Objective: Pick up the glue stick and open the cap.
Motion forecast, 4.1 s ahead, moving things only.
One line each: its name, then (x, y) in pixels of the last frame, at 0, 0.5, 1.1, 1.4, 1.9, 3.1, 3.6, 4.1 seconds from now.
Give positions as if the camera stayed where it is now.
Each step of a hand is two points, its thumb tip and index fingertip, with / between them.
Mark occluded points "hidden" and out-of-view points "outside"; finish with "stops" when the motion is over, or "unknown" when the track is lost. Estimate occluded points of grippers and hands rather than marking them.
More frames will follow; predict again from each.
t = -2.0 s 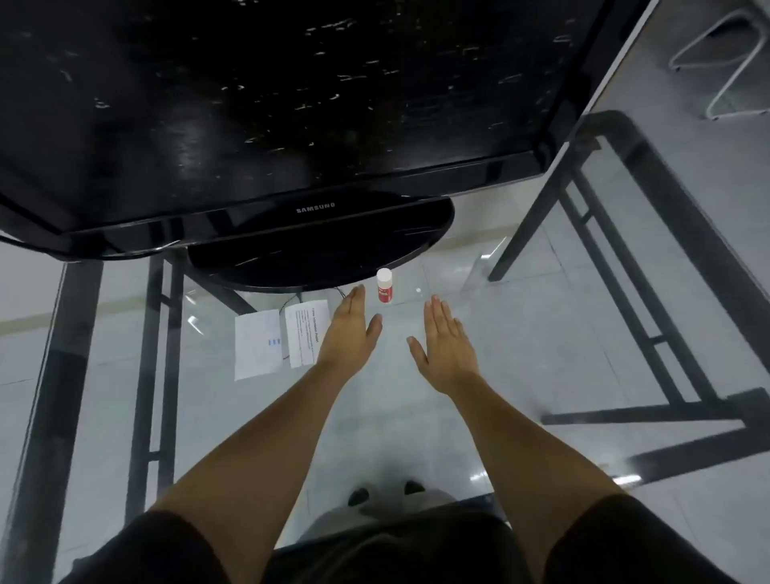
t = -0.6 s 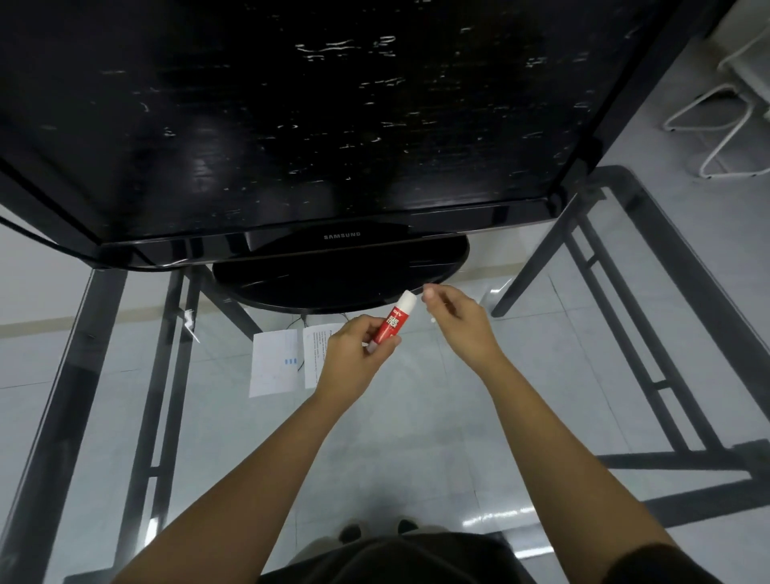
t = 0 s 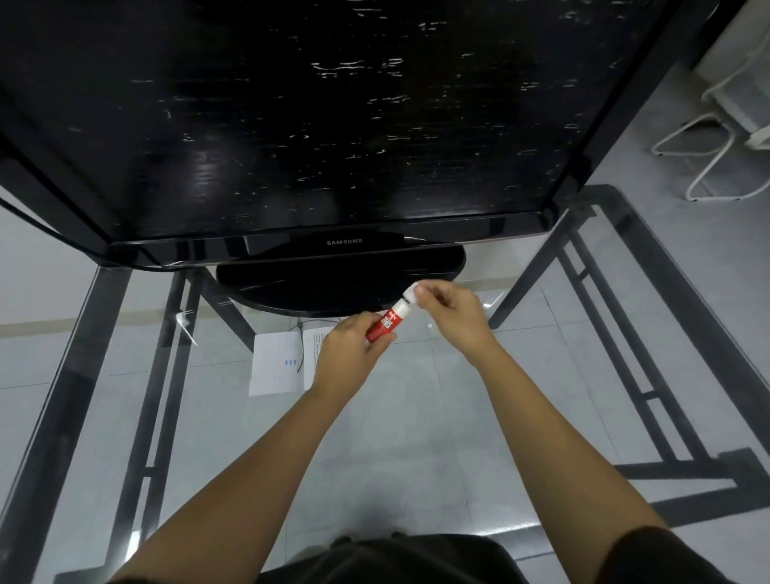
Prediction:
red and white glue stick: (385, 324) (370, 324) (368, 324) (366, 315) (373, 298) (382, 312) (380, 306) (385, 303)
white glue stick cap: (413, 293) (433, 313) stops
left hand: (393, 334)/(378, 318) (376, 333)/(365, 321) (376, 333)/(366, 321) (374, 326)/(363, 313) (384, 311)/(371, 298) (376, 339)/(360, 329) (368, 335)/(359, 332) (367, 329)/(364, 321)
right hand: (419, 286)/(414, 285) (431, 317)/(436, 305) (429, 326)/(435, 308) (435, 325)/(441, 300) (390, 287)/(384, 292) (382, 298)/(376, 309) (378, 293)/(374, 303) (385, 291)/(381, 301)

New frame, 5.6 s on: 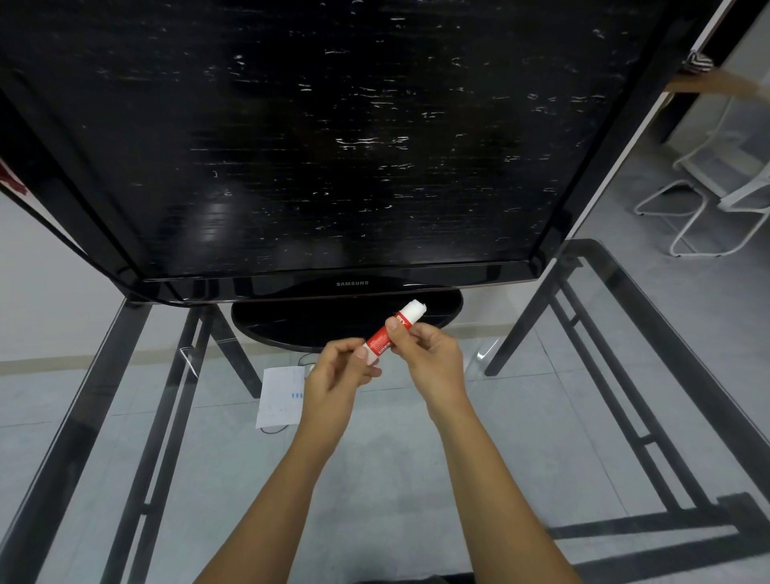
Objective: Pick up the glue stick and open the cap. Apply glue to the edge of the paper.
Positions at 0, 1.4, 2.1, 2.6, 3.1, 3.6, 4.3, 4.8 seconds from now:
red and white glue stick: (392, 331) (363, 325) (296, 349) (317, 384) (325, 400) (344, 413) (352, 412) (352, 410)
paper with black printed text: (331, 391) (331, 391) (326, 390) (363, 408) stops
left hand: (366, 353)/(366, 341) (349, 354)/(342, 342) (285, 373)/(278, 367) (299, 394)/(299, 385) (319, 396)/(317, 392) (353, 421)/(350, 405) (356, 424)/(356, 406) (356, 419)/(357, 402)
right hand: (389, 319)/(385, 333) (379, 327)/(378, 324) (333, 402)/(338, 367) (368, 421)/(374, 390) (373, 431)/(377, 389) stops

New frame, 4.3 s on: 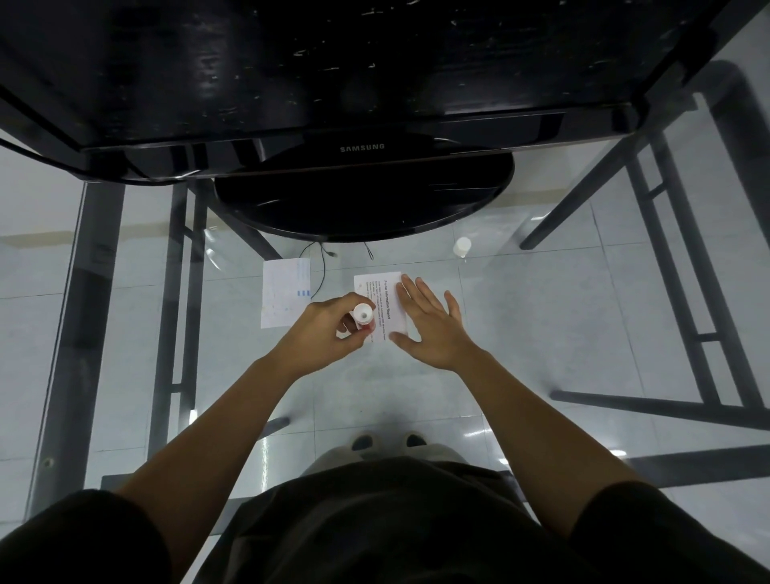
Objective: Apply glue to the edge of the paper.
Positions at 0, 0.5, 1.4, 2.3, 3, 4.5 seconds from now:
red and white glue stick: (365, 319) (365, 317) (358, 316) (366, 307) (356, 276) (384, 271)
left hand: (370, 332)/(369, 312) (369, 327)/(371, 307) (363, 326)/(358, 308) (371, 319)/(367, 300) (372, 293)/(362, 280) (391, 279)/(381, 264)

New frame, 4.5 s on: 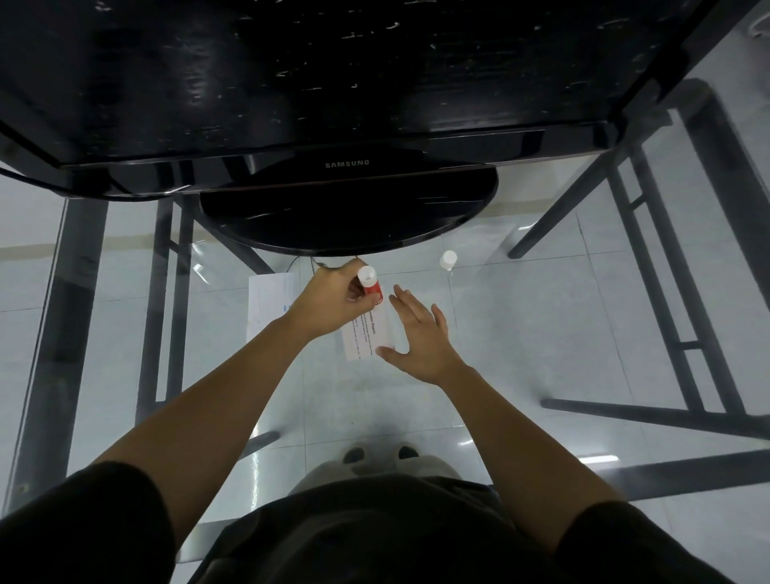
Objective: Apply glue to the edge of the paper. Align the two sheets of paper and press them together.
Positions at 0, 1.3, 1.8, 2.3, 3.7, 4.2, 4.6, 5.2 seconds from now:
red and white glue stick: (371, 285) (362, 306) (371, 291) (373, 316) (344, 329) (332, 329) (348, 306) (418, 249)
left hand: (378, 294)/(368, 278) (371, 319)/(365, 301) (380, 302)/(374, 288) (378, 328)/(374, 309) (347, 335)/(344, 320) (336, 337)/(317, 343) (354, 315)/(344, 302) (427, 261)/(416, 247)
right hand: (376, 343)/(392, 293) (385, 344)/(387, 297) (384, 343)/(388, 295) (384, 343)/(389, 296) (385, 344)/(385, 298) (383, 344)/(387, 296) (395, 317)/(408, 283) (446, 320)/(469, 290)

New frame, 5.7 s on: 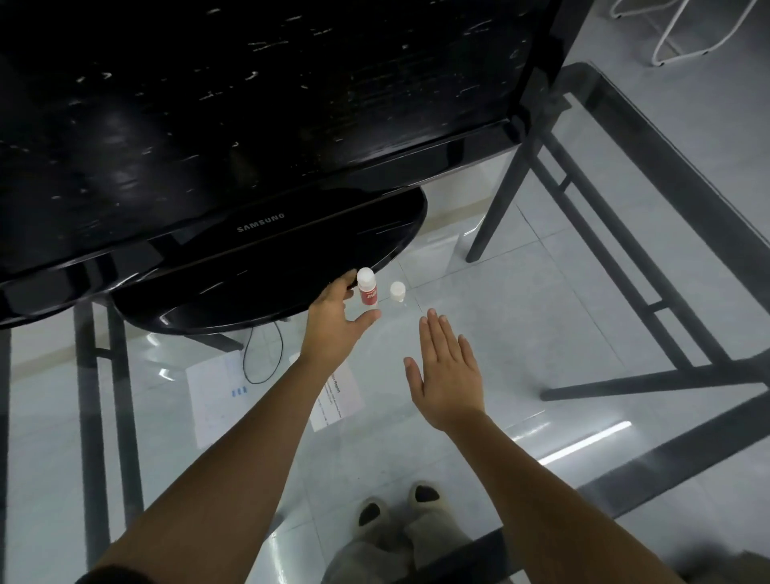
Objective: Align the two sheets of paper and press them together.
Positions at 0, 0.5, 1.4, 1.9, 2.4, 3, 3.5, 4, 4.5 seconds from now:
paper with black printed text: (332, 391) (332, 391) (373, 376) (395, 360) (309, 391) (319, 401) (318, 387) stops
paper with blue marks: (220, 396) (218, 389) (303, 390) (316, 389) (306, 419) (318, 398) (318, 388) stops
left hand: (375, 312)/(353, 277) (229, 410)/(219, 382) (302, 421)/(292, 394) (307, 400)/(290, 376) (298, 369)/(297, 386) (297, 392)/(297, 389) (291, 384)/(290, 379) stops
right hand: (409, 356)/(426, 316) (360, 384)/(382, 346) (380, 404)/(400, 354) (399, 376)/(394, 352) (310, 429)/(311, 388) (346, 383)/(346, 359) (343, 369)/(334, 354) stops

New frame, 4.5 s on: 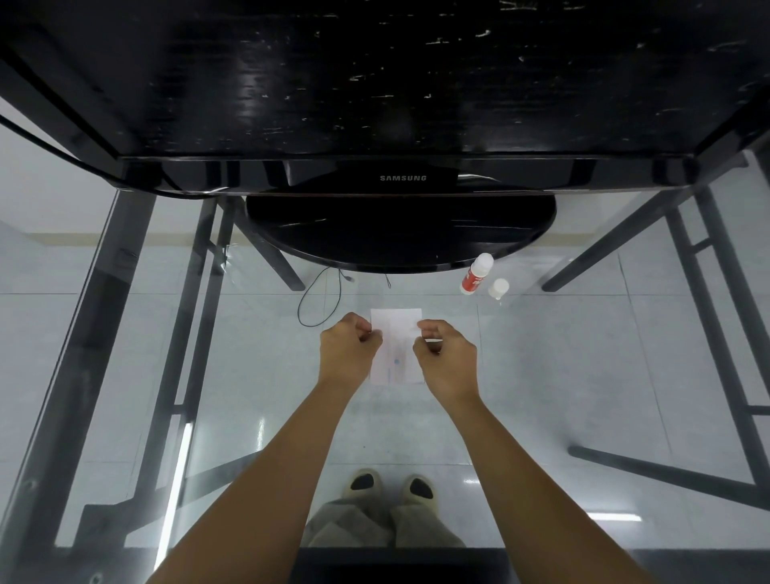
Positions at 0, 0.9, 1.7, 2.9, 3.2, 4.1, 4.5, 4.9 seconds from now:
left hand: (372, 330)/(367, 330) (375, 331)/(362, 321) (388, 350)/(379, 307) (377, 352)/(388, 314) (370, 415)/(390, 376) (378, 356)/(370, 317) stops
right hand: (423, 339)/(419, 325) (415, 341)/(414, 312) (407, 349)/(413, 311) (409, 349)/(415, 311) (409, 349)/(416, 311) (412, 348)/(419, 309) (397, 389)/(402, 342) (409, 411)/(408, 364)

